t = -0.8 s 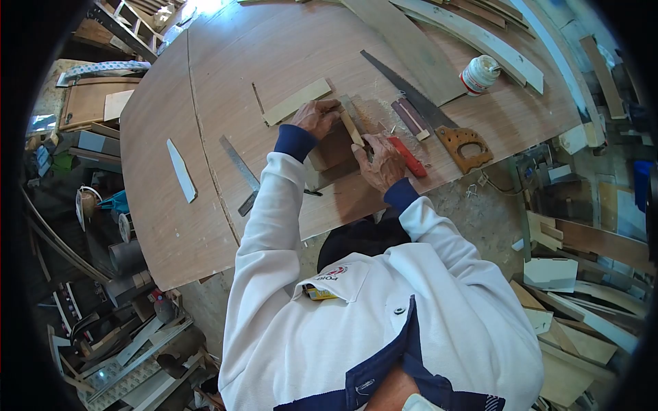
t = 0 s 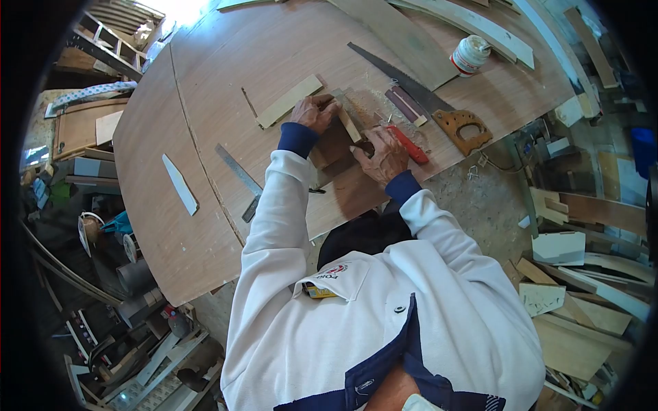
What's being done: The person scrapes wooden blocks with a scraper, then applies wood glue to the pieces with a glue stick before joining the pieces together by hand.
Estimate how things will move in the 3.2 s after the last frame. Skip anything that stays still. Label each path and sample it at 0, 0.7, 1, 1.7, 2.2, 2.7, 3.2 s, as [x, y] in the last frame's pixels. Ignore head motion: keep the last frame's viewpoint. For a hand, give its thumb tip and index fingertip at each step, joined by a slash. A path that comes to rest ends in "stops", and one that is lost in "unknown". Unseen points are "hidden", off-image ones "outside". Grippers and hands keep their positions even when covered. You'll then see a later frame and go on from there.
left hand: [338, 105]/[329, 100] [339, 105]/[331, 100] [338, 105]/[329, 101] [322, 100]/[319, 101] [334, 110]/[330, 104] [337, 113]/[325, 100] [344, 118]/[328, 100]
right hand: [358, 145]/[367, 135] [358, 144]/[365, 139] [358, 144]/[367, 137] [344, 132]/[356, 122] [344, 130]/[354, 119] [355, 125]/[363, 112] [365, 114]/[347, 96]

